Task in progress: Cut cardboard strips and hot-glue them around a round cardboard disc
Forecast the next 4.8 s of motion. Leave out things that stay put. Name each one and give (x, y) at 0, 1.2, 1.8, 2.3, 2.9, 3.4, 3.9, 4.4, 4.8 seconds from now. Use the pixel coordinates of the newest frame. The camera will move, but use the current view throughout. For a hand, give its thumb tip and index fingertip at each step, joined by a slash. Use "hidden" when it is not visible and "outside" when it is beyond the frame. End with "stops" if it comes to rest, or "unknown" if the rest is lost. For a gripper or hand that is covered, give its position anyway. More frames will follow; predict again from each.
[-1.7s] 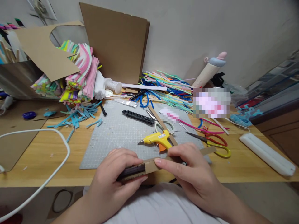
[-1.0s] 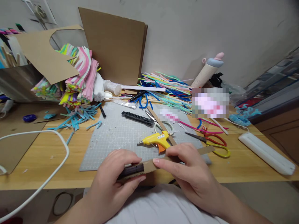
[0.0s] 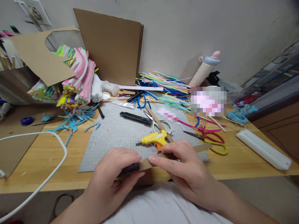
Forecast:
long cardboard strip: (175, 155) (175, 155) (169, 152) (163, 155) (159, 154) (158, 158) (168, 156) (165, 155) (169, 157)
left hand: (136, 170)/(141, 161) (136, 169)/(139, 159) (130, 166)/(139, 164) (125, 164)/(134, 162) (123, 163)/(131, 162) (123, 169)/(131, 168) (129, 167)/(134, 164) (130, 167)/(137, 164) (133, 166)/(147, 162)
right hand: (170, 164)/(150, 160) (171, 164)/(150, 161) (169, 159)/(154, 157) (164, 157)/(151, 157) (158, 159)/(147, 160) (159, 161)/(149, 164) (168, 160)/(155, 160) stops

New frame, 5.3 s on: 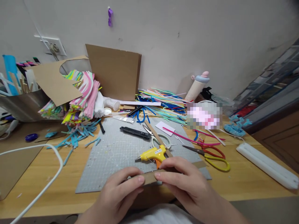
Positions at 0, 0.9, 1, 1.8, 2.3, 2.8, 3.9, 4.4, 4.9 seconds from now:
long cardboard strip: (171, 172) (172, 171) (172, 171) (174, 171) (175, 170) (175, 171) (178, 171) stops
left hand: (135, 187)/(143, 180) (143, 181)/(144, 177) (143, 181)/(144, 177) (145, 184)/(144, 180) (141, 184)/(153, 177) (142, 184)/(147, 171) (134, 188)/(138, 161) (133, 183)/(142, 171) (132, 186)/(146, 175)
right hand: (172, 181)/(156, 177) (177, 180)/(159, 177) (177, 179)/(158, 176) (179, 178)/(160, 176) (179, 180)/(162, 178) (179, 178)/(161, 176) (182, 179)/(163, 176) (182, 178)/(163, 176) (180, 177)/(162, 175)

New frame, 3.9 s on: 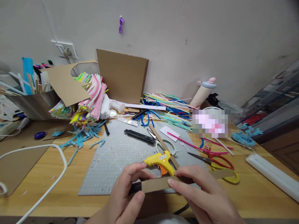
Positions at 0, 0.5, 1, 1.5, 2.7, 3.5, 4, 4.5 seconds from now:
round cardboard disc: (159, 199) (158, 200) (158, 199) (158, 197) (157, 201) (153, 204) (151, 208) (151, 207)
long cardboard strip: (186, 180) (187, 179) (186, 178) (181, 177) (177, 180) (178, 182) stops
left hand: (141, 194)/(145, 166) (138, 189)/(148, 176) (137, 192)/(152, 182) (138, 194)/(152, 183) outside/(156, 189) outside/(155, 190) outside/(157, 192) outside/(158, 192)
right hand: (190, 188)/(170, 184) (190, 187)/(170, 184) (188, 186)/(169, 182) (184, 185)/(167, 181) (167, 191)/(161, 188) (163, 189)/(159, 188) (161, 194)/(155, 186) (165, 192)/(156, 180)

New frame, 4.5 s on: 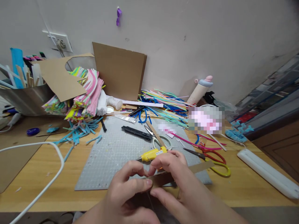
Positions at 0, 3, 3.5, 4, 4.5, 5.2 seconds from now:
round cardboard disc: (147, 199) (156, 191) (151, 196) (153, 191) (156, 198) (152, 189)
long cardboard strip: (172, 177) (184, 169) (191, 174) (184, 171) (189, 169) (180, 169)
left hand: outside/(154, 185) (165, 208)/(158, 179) (172, 214)/(160, 186) (166, 208)/(157, 179) (168, 219)/(158, 179) (163, 212)/(155, 178)
right hand: (161, 185)/(153, 174) outside/(238, 218) (161, 188)/(153, 194) (167, 194)/(172, 204) (162, 188)/(159, 187) (234, 187)/(223, 190)

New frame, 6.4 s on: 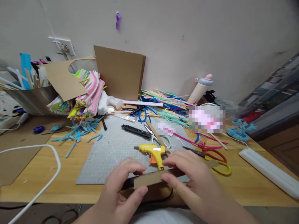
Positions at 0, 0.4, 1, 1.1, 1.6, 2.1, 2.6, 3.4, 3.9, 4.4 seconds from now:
round cardboard disc: (147, 189) (152, 190) (151, 190) (151, 189) (149, 189) (145, 185) (139, 173) (132, 171) (131, 178) (133, 176)
long cardboard strip: (173, 174) (173, 175) (173, 172) (173, 171) (171, 172) (174, 173) (159, 159) (155, 173) (150, 181) (154, 187)
left hand: (141, 186)/(145, 172) (147, 186)/(150, 177) (152, 182)/(149, 176) (152, 180)/(147, 175) (153, 182)/(146, 176) (146, 181)/(143, 171) (136, 163)/(134, 161) (128, 162)/(127, 159) (145, 174)/(131, 154) (140, 167)/(132, 165)
right hand: (165, 173)/(164, 170) (165, 177)/(169, 181) (158, 178)/(149, 177) (157, 177)/(150, 177) (158, 177)/(145, 177) (161, 172)/(150, 175) (154, 166)/(142, 155) (148, 184)/(138, 162) (151, 187)/(135, 175) (153, 160)/(166, 171)

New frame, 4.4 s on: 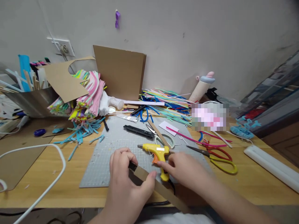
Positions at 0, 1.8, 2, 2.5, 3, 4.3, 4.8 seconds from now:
round cardboard disc: (139, 178) (97, 140) (129, 152) (125, 160) (120, 164) (116, 164) (101, 162)
long cardboard strip: (161, 189) (126, 154) (121, 139) (143, 156) (140, 159) (138, 158) (141, 179)
yellow hot glue gun: (157, 151) (221, 144) (218, 152) (201, 188) (195, 188) (205, 150) (192, 144)
left hand: (145, 168)/(137, 167) (125, 149)/(111, 152) (156, 168)/(157, 172) (149, 175)/(143, 183) (141, 183)/(135, 192) (142, 180)/(124, 191) (107, 170)/(76, 175)
right hand: (157, 160)/(172, 172) (206, 146)/(206, 145) (207, 164)/(199, 155) (209, 200)/(188, 194) (200, 200)/(179, 197) (209, 149)/(194, 153) (200, 147)/(205, 159)

